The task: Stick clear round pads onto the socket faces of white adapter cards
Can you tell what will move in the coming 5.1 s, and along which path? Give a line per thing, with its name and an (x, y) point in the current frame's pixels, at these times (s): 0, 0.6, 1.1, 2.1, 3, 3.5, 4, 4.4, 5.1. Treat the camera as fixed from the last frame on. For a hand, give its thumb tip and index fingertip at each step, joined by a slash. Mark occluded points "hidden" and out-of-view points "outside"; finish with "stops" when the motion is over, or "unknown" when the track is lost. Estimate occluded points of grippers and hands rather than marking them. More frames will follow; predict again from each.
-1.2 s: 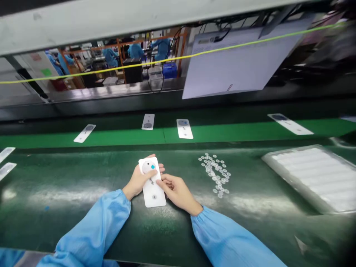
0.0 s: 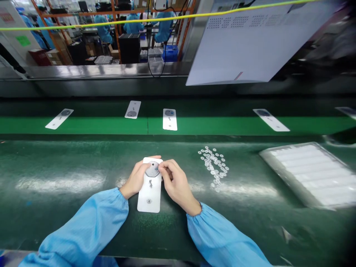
white adapter card: (150, 185) (160, 184) (163, 189) (145, 198) stops
clear round pad: hidden hidden (222, 184) (168, 180) (168, 184) (165, 185) (166, 184) (169, 181) (169, 183)
left hand: (152, 164)/(160, 159) (152, 161)/(155, 155) (152, 160)/(155, 155) (169, 185)/(171, 181) (170, 189)/(170, 185) (170, 190)/(165, 185) (170, 190)/(168, 184) (168, 185)/(171, 184) (169, 186)/(172, 183)
right hand: (160, 166)/(158, 170) outside (233, 186)/(227, 186) (169, 180)/(168, 189) (167, 185)/(167, 192) (164, 186)/(167, 193) (165, 186)/(167, 193) (169, 183)/(169, 188) (168, 184)/(169, 189)

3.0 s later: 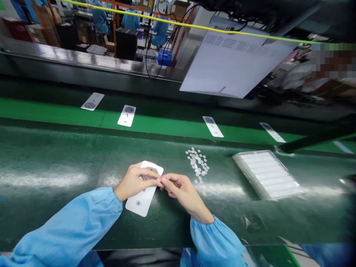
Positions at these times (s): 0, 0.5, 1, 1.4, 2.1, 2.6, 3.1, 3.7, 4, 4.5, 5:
white adapter card: (144, 189) (144, 188) (144, 189) (144, 190) (143, 190) (144, 188) (145, 186) (147, 187) (147, 187) (149, 186) (147, 182)
clear round pad: (160, 179) (158, 179) (159, 179) (162, 176) (161, 178) (155, 175) (155, 173) (156, 173) (156, 172) (155, 170) hidden
left hand: (163, 183)/(162, 179) (162, 184)/(157, 180) (162, 185)/(161, 179) (161, 179)/(163, 178) (161, 181)/(164, 178) (157, 178)/(160, 160) (154, 179)/(158, 155) (154, 180)/(154, 152) (154, 180)/(153, 151) (155, 179)/(145, 146) (154, 167)/(146, 149)
right hand: (161, 179)/(159, 186) (158, 180)/(159, 187) (159, 180)/(159, 187) (162, 178)/(160, 183) (162, 178)/(161, 184) (158, 176)/(157, 181) (156, 175)/(155, 179) (157, 173)/(156, 177) (156, 173)/(156, 177) (154, 172)/(162, 175) (156, 174)/(153, 174)

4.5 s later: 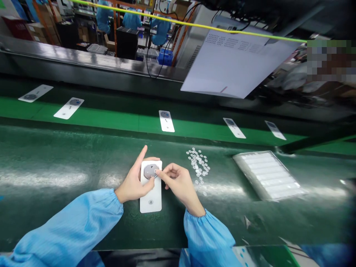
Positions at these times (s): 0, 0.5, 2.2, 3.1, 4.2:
white adapter card: (151, 187) (148, 182) (71, 95) stops
white adapter card: (69, 108) (69, 108) (60, 91) (139, 176) (140, 178)
left hand: (156, 180)/(145, 147) (154, 167)/(147, 149) (76, 103)/(74, 103) (143, 160)/(142, 152) (142, 156)/(141, 152)
right hand: (154, 173)/(162, 175) (157, 174)/(154, 175) (112, 134)/(114, 143) (149, 164)/(141, 160) (276, 254)/(273, 257)

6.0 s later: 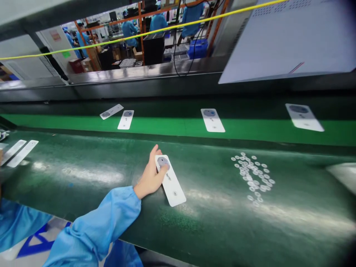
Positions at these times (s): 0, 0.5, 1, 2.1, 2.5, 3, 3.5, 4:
white adapter card: (170, 180) (166, 177) (166, 177) (173, 195) (195, 208) (195, 207) (191, 207) (192, 209)
white adapter card: (126, 119) (122, 118) hidden (125, 158) stops
clear round pad: hidden hidden (234, 220) (208, 200) (207, 194) (199, 192) (198, 194) (193, 189)
left hand: (165, 164)/(156, 145) (131, 114)/(125, 118) unknown

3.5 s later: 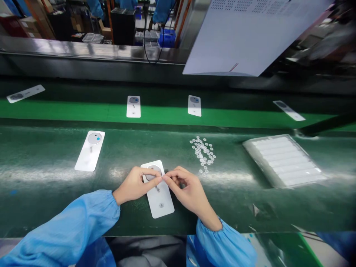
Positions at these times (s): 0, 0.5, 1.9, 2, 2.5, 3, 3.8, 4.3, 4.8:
clear round pad: (163, 177) (159, 172) (160, 173) (159, 174) (159, 175) (157, 172) (156, 172) (158, 173) (166, 172)
left hand: (163, 179)/(163, 183) (161, 183)/(155, 153) (161, 183)/(147, 150) (161, 183)/(148, 150) (159, 179)/(150, 152) stops
right hand: (164, 177)/(163, 180) (160, 171)/(162, 179) (160, 176)/(160, 174) (159, 175)/(158, 174) (159, 176)/(158, 175) (162, 174)/(158, 173) (161, 177)/(155, 172) (163, 173)/(159, 175) (167, 170)/(167, 176)

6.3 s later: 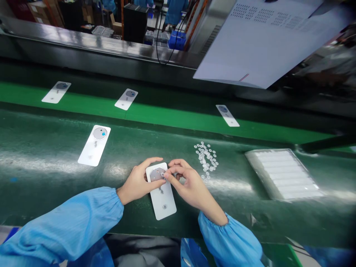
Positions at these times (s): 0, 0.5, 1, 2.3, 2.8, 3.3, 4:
white adapter card: (161, 191) (160, 190) (163, 191) (146, 94) stops
white adapter card: (56, 92) (56, 92) (56, 92) hidden (150, 143) (150, 188) (144, 186)
left hand: (164, 182)/(162, 161) (164, 182)/(158, 153) (166, 178)/(163, 169) unknown
right hand: (165, 173)/(165, 179) (164, 174)/(164, 178) (167, 175)/(167, 179) (153, 128)/(158, 135) (140, 151)/(135, 154) (142, 176)/(144, 184) (153, 164)/(146, 162)

